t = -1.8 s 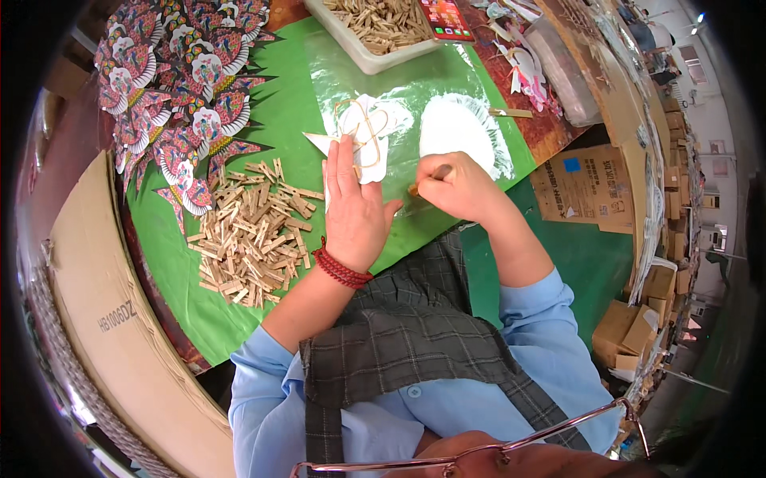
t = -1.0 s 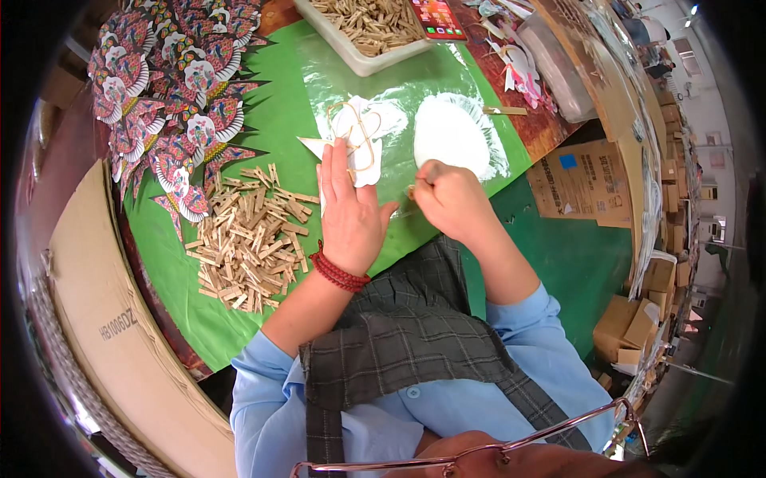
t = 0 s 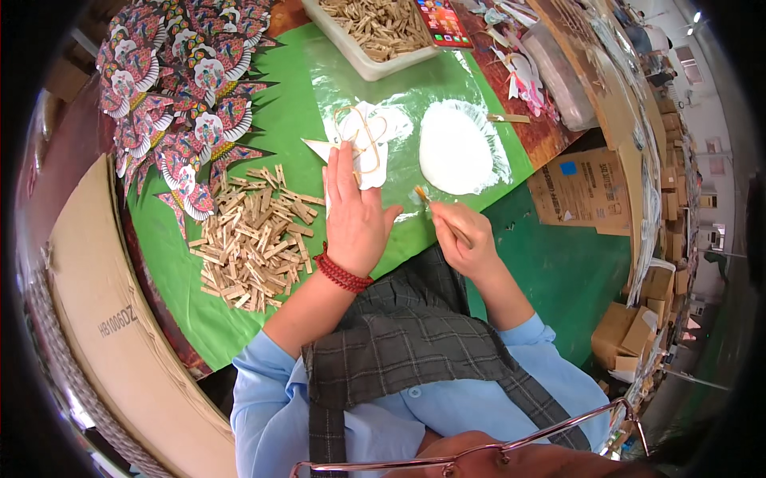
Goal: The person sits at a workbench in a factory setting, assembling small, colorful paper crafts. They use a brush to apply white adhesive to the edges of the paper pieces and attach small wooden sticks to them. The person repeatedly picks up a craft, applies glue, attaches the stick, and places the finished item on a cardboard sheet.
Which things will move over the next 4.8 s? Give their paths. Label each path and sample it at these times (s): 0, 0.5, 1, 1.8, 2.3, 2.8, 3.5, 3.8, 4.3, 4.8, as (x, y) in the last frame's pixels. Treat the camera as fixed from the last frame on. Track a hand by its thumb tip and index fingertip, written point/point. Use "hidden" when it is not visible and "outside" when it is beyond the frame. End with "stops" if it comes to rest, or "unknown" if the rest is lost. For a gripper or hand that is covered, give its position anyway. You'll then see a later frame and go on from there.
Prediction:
glue brush with orange bristles and wooden handle: (442, 216) (433, 182) (454, 197) (442, 203) (440, 206) (435, 220) (456, 202) (463, 201) (435, 227) (447, 201)
left hand: (391, 207)/(371, 151) (392, 206)/(371, 178) (391, 207)/(370, 154) (394, 207)/(373, 190) (395, 207)/(373, 192) (393, 207)/(372, 164) (394, 208)/(374, 186) (393, 208)/(373, 185) (393, 209)/(372, 151) (391, 206)/(371, 152)
right hand: (441, 217)/(435, 204) (424, 187)/(423, 182) (444, 195)/(442, 195) (433, 204)/(434, 203) (432, 207)/(436, 204) (439, 223)/(430, 212) (447, 200)/(444, 197) (450, 201)/(445, 192) (434, 229)/(430, 221) (440, 197)/(437, 199)

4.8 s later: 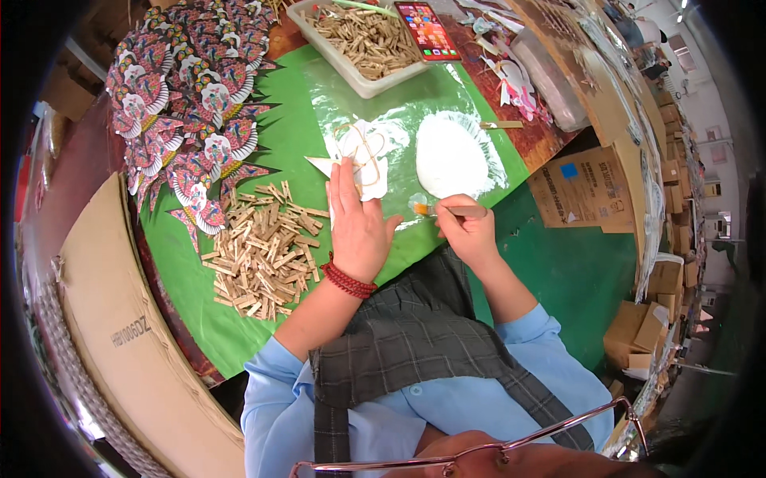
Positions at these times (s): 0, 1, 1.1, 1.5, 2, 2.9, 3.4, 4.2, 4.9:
glue brush with orange bristles and wooden handle: (446, 212) (477, 217) (486, 226) (421, 268) (367, 308) (426, 294) (385, 331) (329, 192) (407, 316)
colorful paper swallow kite with white back and bamboo frame: (356, 166) (337, 172) (323, 209) (260, 297) (248, 327) (306, 316) (299, 352) (306, 354) (283, 363)
small wooden clothespin: hidden hidden hidden hidden hidden hidden hidden (330, 233) (367, 350)
left hand: (393, 219)/(371, 168) (355, 232)/(340, 185) (328, 271)/(318, 227) (273, 350)/(255, 318) (274, 363)/(251, 332) (311, 347)/(272, 331) (321, 345)/(267, 353) (278, 366)/(258, 304) (312, 358)/(246, 395)
right hand: (439, 208)/(436, 210) (457, 219)/(452, 210) (459, 221)/(458, 208) (375, 274)/(366, 248) (330, 326)/(324, 336) (380, 317)/(387, 325) (353, 355)/(355, 364) (327, 220)/(326, 213) (373, 356)/(371, 332)

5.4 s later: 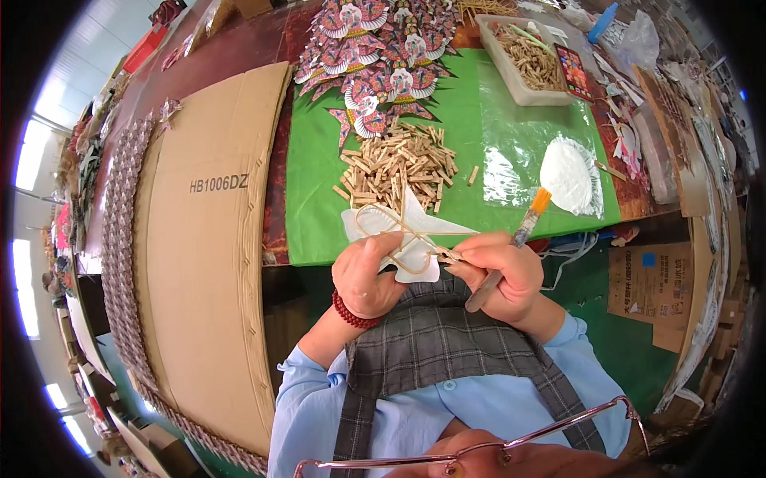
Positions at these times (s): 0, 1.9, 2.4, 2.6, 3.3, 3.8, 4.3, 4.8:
glue brush with orange bristles and wooden handle: (512, 247) (528, 178) (494, 176) (528, 177) (483, 213) (492, 210) (497, 215) (550, 223)
colorful paper swallow kite with white back and bamboo frame: (400, 237) (429, 195) (452, 212) (424, 206) (423, 197) (422, 197) (436, 200) (431, 194)
left hand: (416, 256)/(396, 238) (417, 241)/(403, 230) (441, 256)/(442, 240) (417, 229)/(420, 214) (416, 221)/(418, 203) (422, 226)/(426, 212) (449, 236)/(439, 208) (431, 219)/(432, 212)
right hand: (449, 274)/(468, 258) (479, 183)/(488, 176) (458, 191)/(464, 184) (480, 173)/(495, 167) (447, 224)/(457, 219) (453, 221)/(463, 209) (465, 216)/(470, 209) (557, 228)/(549, 199)

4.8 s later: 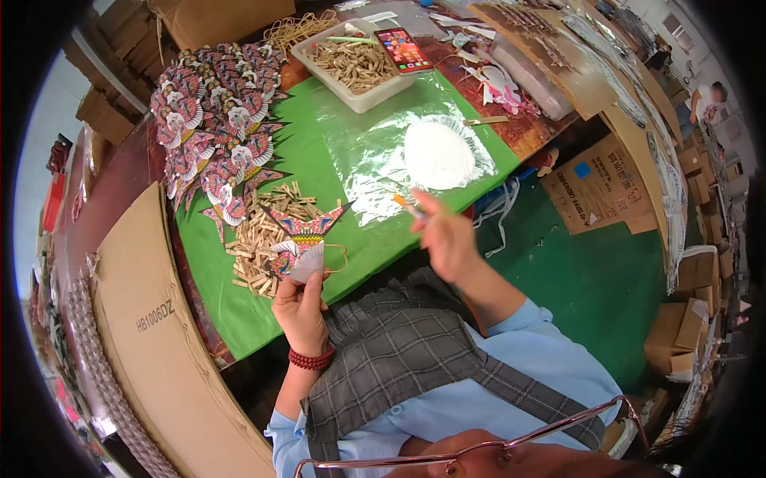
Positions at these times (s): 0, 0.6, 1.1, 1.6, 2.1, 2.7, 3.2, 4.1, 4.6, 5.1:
glue brush with orange bristles and wooden handle: (425, 219) (485, 193) (481, 198) (487, 194) (376, 242) (400, 238) (382, 251) (352, 279) (426, 266) (434, 260)
colorful paper swallow kite with white back and bamboo frame: (304, 251) (299, 251) (298, 250) (296, 252) (310, 257) (293, 256) (288, 256) (275, 247) (311, 219) (313, 212)
left hand: (315, 273)/(314, 266) (307, 273)/(306, 268) (301, 275)/(304, 268) (302, 275)/(306, 271) (308, 278)/(320, 286) (289, 276)/(298, 272) (288, 278)/(297, 277) (275, 270)/(286, 257) (306, 242)/(316, 231) (314, 235)/(332, 231)
right hand: (431, 222)/(416, 194) (480, 185)/(477, 186) (476, 195)/(475, 188) (480, 188)/(480, 178) (361, 249)/(354, 247) (386, 241)/(377, 238) (371, 255)/(366, 247) (345, 285)/(345, 273) (411, 264)/(415, 252) (418, 261)/(428, 247)

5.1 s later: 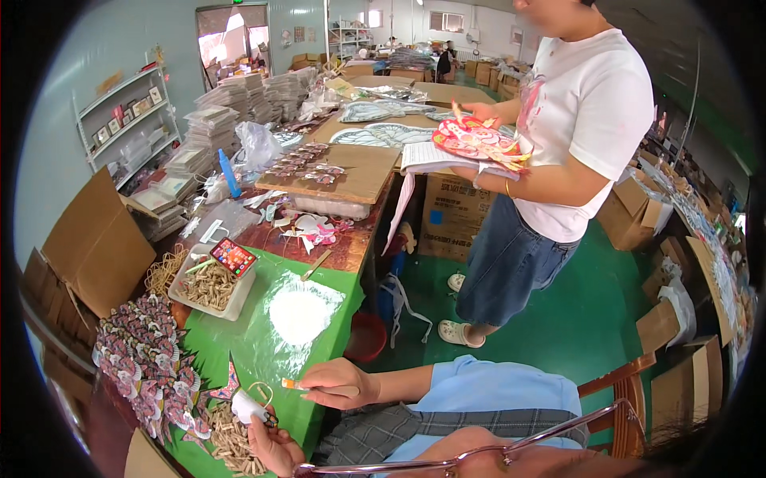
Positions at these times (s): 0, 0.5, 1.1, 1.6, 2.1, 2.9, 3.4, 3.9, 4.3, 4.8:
glue brush with orange bristles and wooden handle: (318, 387) (321, 383) (321, 383) (320, 384) (319, 385) (317, 387) (320, 383) (321, 353) (312, 343) (326, 354)
left hand: (254, 416)/(265, 409) (256, 412)/(270, 409) (251, 413)/(257, 409) (252, 414)/(258, 409) (252, 415)/(256, 408) (252, 418)/(256, 412) (253, 420)/(254, 413) (249, 419)/(255, 416) (246, 419)/(250, 413) (247, 411)/(252, 406)

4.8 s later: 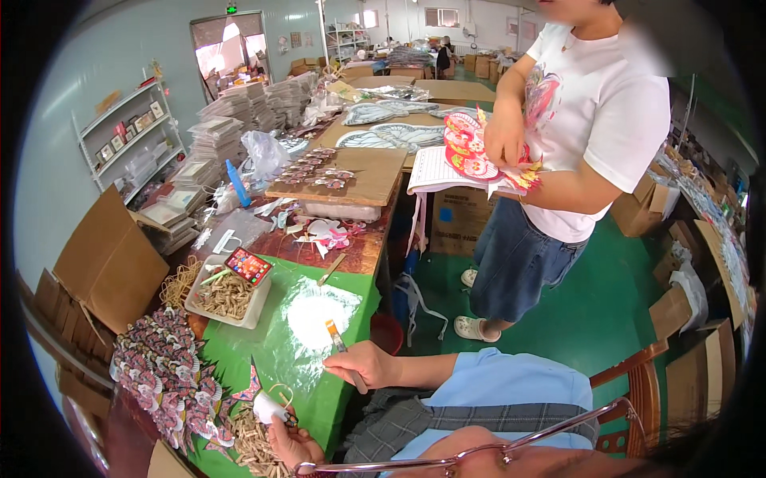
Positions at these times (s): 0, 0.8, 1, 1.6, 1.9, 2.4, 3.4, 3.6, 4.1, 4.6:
glue brush with orange bristles and wooden handle: (347, 356) (347, 351) (350, 349) (349, 352) (348, 353) (348, 355) (397, 264) (442, 229) (450, 224) (443, 231)

